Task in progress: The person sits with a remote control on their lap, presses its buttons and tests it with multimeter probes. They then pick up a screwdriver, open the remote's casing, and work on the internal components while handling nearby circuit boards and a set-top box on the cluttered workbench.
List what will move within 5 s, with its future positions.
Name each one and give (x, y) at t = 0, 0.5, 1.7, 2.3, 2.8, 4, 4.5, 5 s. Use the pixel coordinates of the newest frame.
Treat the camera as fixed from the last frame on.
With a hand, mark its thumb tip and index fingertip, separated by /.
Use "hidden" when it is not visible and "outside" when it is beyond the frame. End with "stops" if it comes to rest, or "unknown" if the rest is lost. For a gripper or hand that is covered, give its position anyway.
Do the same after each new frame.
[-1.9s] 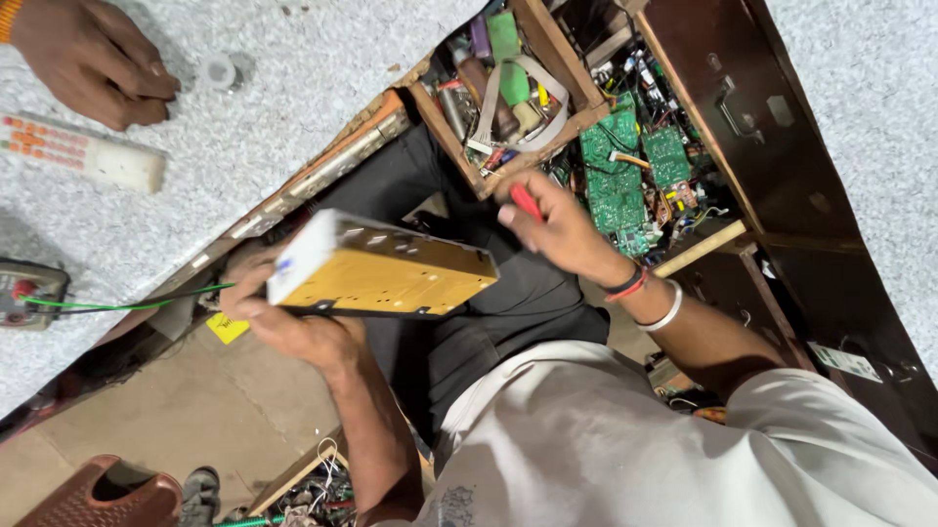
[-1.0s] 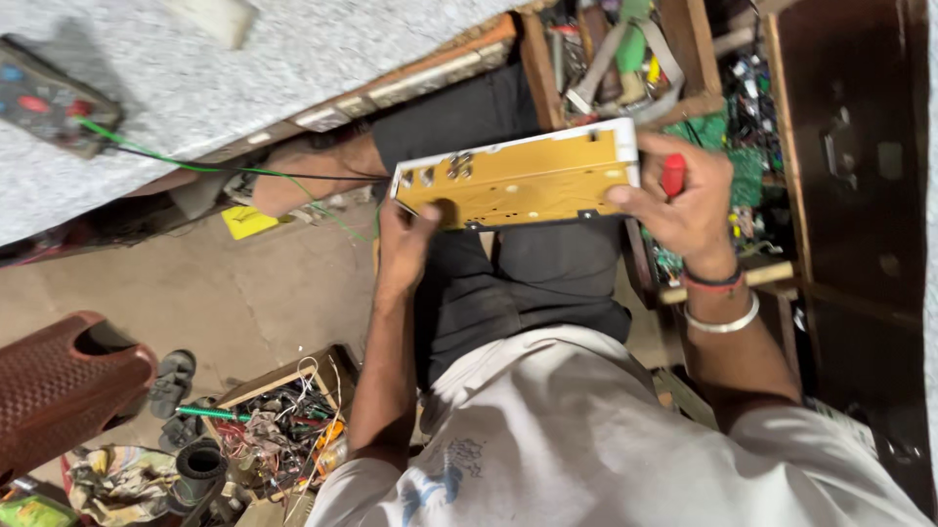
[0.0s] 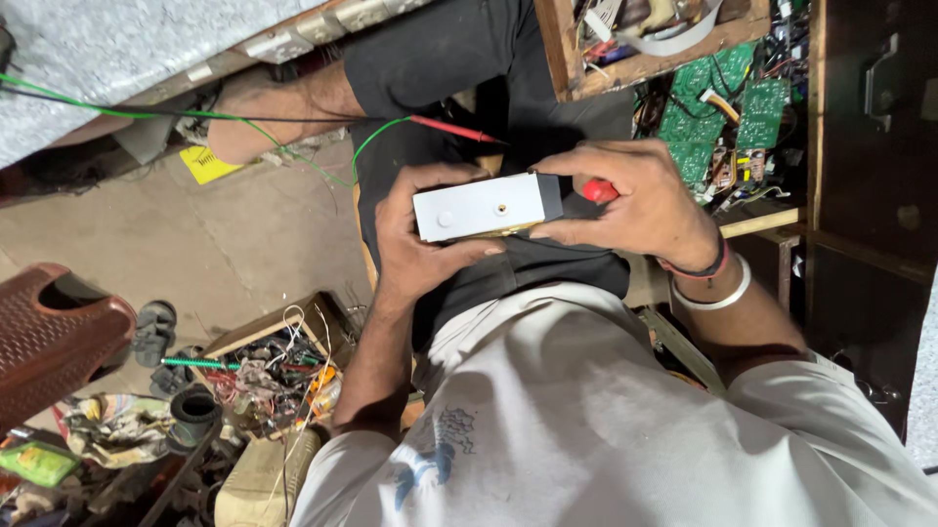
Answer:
white and gold set-top box: (487, 206) (478, 211) (490, 190) (484, 199) (482, 196) (481, 189) stops
red-handled screwdriver: (596, 190) (750, 103) (708, 206) (617, 107) hidden (665, 105) (651, 94) (684, 103)
wooden drawer of tools and parts: (652, 26) (648, 23) (632, 84) (658, 102) stops
white ribbon cable: (660, 32) (660, 32) (660, 32) (646, 161) hidden hidden hidden hidden
left hand: (501, 247)/(460, 182) (490, 234)/(455, 186) (494, 210)/(459, 166) (494, 218)/(453, 173) (491, 217)/(450, 172) (494, 205)/(452, 161) stops
right hand: (539, 234)/(540, 168) (704, 69)/(723, 62) (675, 203)/(667, 224) (619, 120)/(621, 82) unknown

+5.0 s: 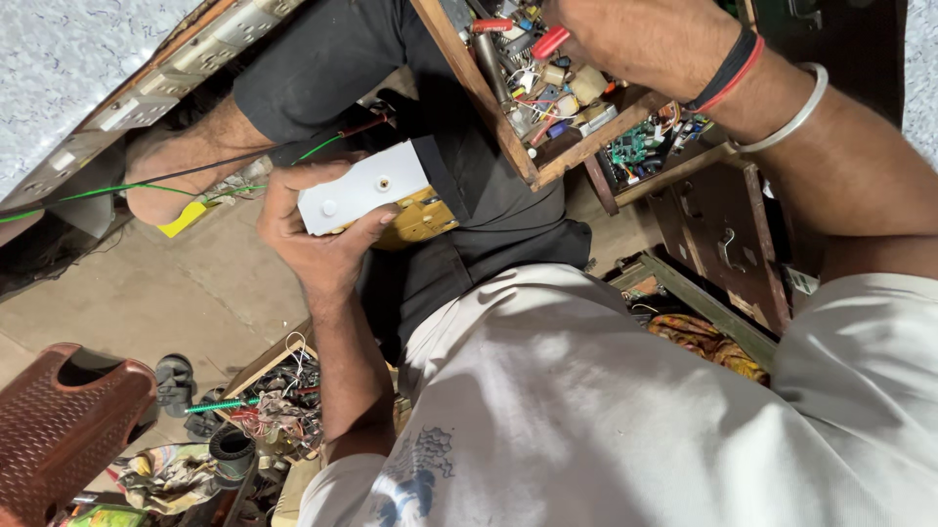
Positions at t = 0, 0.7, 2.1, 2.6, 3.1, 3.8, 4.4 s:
white and gold set-top box: (378, 192) (388, 196) (402, 225) (406, 224) (418, 228) (422, 224) (403, 226)
red-handled screwdriver: (572, 46) (625, 55) (475, 246) (485, 248) (489, 208) (491, 213) (484, 226)
left hand: (391, 205)/(336, 174) (417, 213)/(364, 178) (446, 243)/(387, 200) (450, 244)/(392, 200) (459, 251)/(404, 204) (464, 247)/(410, 200) (440, 246)/(397, 208)

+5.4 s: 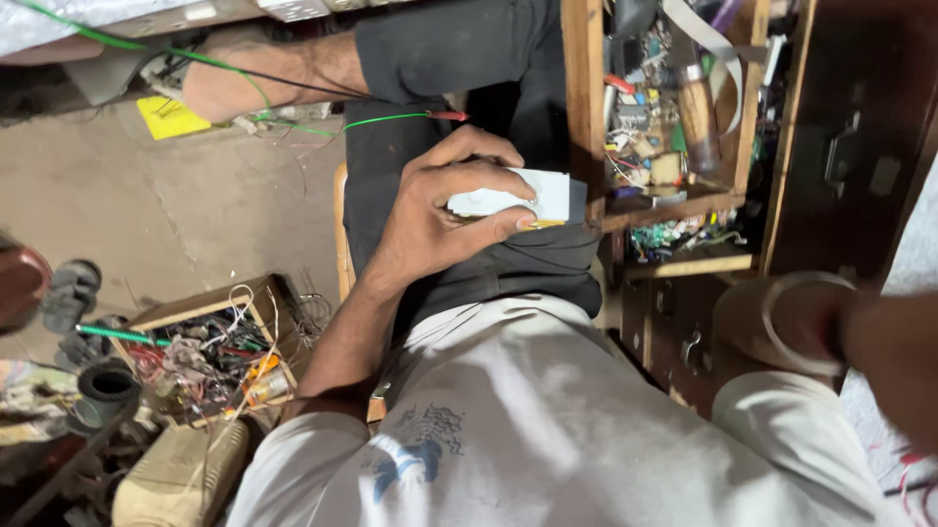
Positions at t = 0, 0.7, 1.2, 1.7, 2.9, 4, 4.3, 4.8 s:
red-handled screwdriver: hidden hidden (849, 160) (648, 174) hidden (642, 162) (641, 158) (606, 151)

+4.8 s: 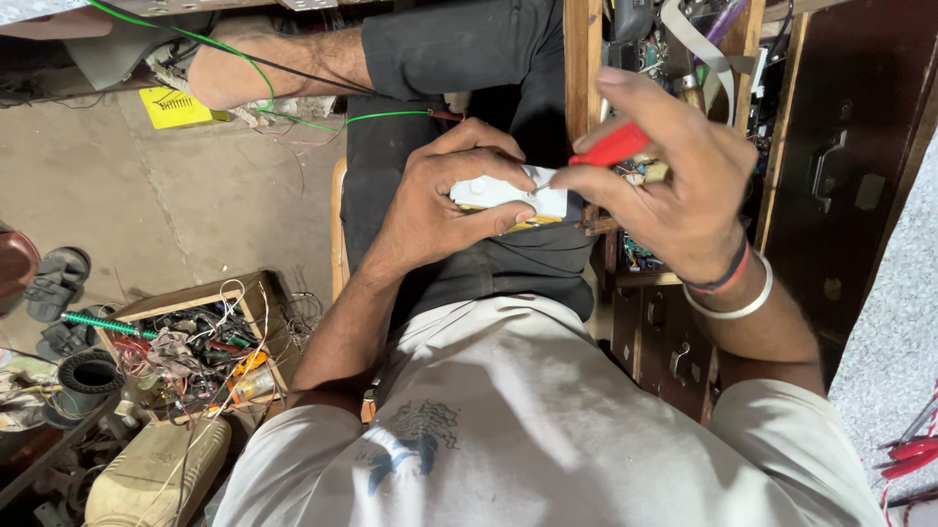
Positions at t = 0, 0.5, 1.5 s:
red-handled screwdriver: (604, 151) (598, 142) (572, 181)
right hand: (556, 185)/(607, 88) (572, 172)/(591, 87) (568, 209)/(552, 141)

